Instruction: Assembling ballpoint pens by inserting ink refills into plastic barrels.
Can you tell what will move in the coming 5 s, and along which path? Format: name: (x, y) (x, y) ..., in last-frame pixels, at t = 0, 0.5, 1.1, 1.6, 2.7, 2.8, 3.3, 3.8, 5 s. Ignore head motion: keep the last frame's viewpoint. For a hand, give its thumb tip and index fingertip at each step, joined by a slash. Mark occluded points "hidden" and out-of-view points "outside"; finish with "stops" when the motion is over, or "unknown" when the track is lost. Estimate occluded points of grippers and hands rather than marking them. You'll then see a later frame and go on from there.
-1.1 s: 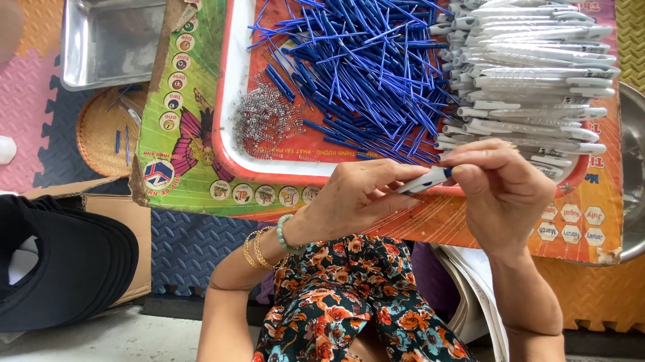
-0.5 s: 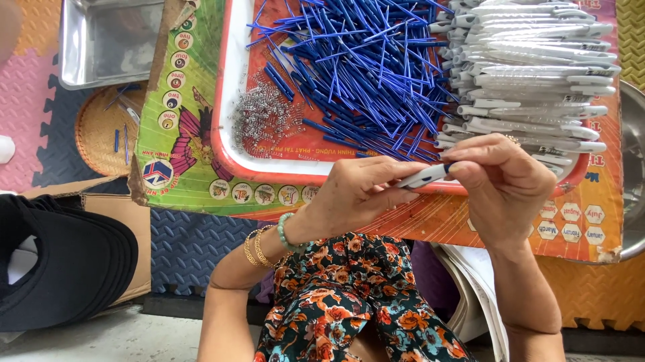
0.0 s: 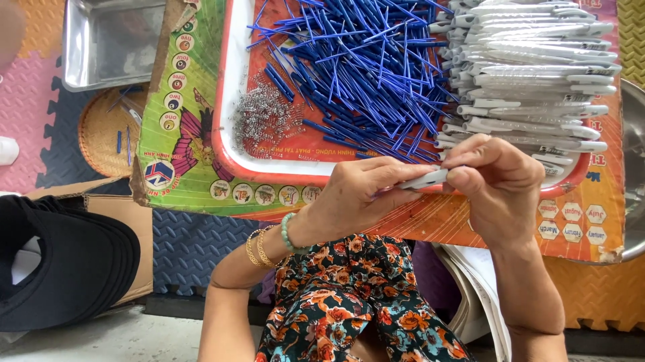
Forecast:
white pen barrel: (423, 180) (423, 177) (416, 175) (417, 179) (412, 181) (410, 180) (404, 176) (402, 178) (411, 175)
left hand: (416, 198)/(428, 168) (415, 195)/(427, 164) (411, 196)/(425, 154) (415, 200)/(433, 159) (407, 206)/(429, 157) (403, 205)/(425, 156) (401, 202)/(419, 154) (399, 198)/(418, 155) (404, 196)/(418, 164)
right hand: (451, 178)/(460, 169) (448, 172)/(455, 163) (461, 156)/(463, 140) (457, 145)/(469, 149) (487, 137)/(490, 134) (480, 144)/(476, 135) (487, 151)/(496, 134) (468, 151)/(483, 134) (451, 160)/(471, 155)

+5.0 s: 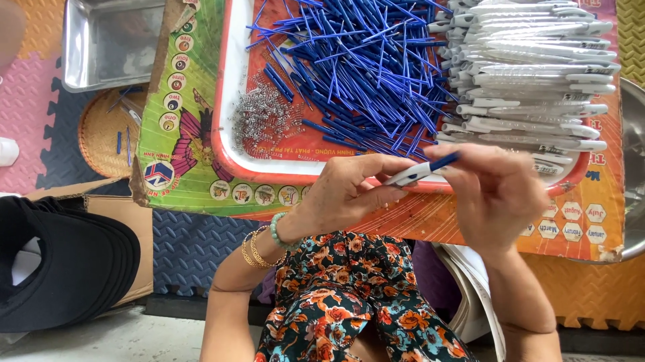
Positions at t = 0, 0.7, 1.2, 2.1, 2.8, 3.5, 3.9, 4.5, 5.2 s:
white pen barrel: (408, 175) (429, 174) hidden hidden hidden hidden hidden hidden hidden
thin blue ink refill: hidden hidden hidden hidden hidden (476, 206) (454, 216) (374, 181) (333, 155)
small metal spring: hidden hidden hidden hidden (342, 156) (385, 201) (400, 217) (383, 205) (367, 189)
left hand: (401, 196)/(414, 164) (436, 206)/(452, 178) (325, 142)/(328, 118) (309, 152)/(305, 154) (338, 164)/(343, 148) (378, 209)/(385, 194) (395, 224)/(402, 210) (384, 214)/(385, 201) (363, 196)/(357, 179)
right hand: (447, 159)/(466, 155) (394, 220)/(407, 199) unknown

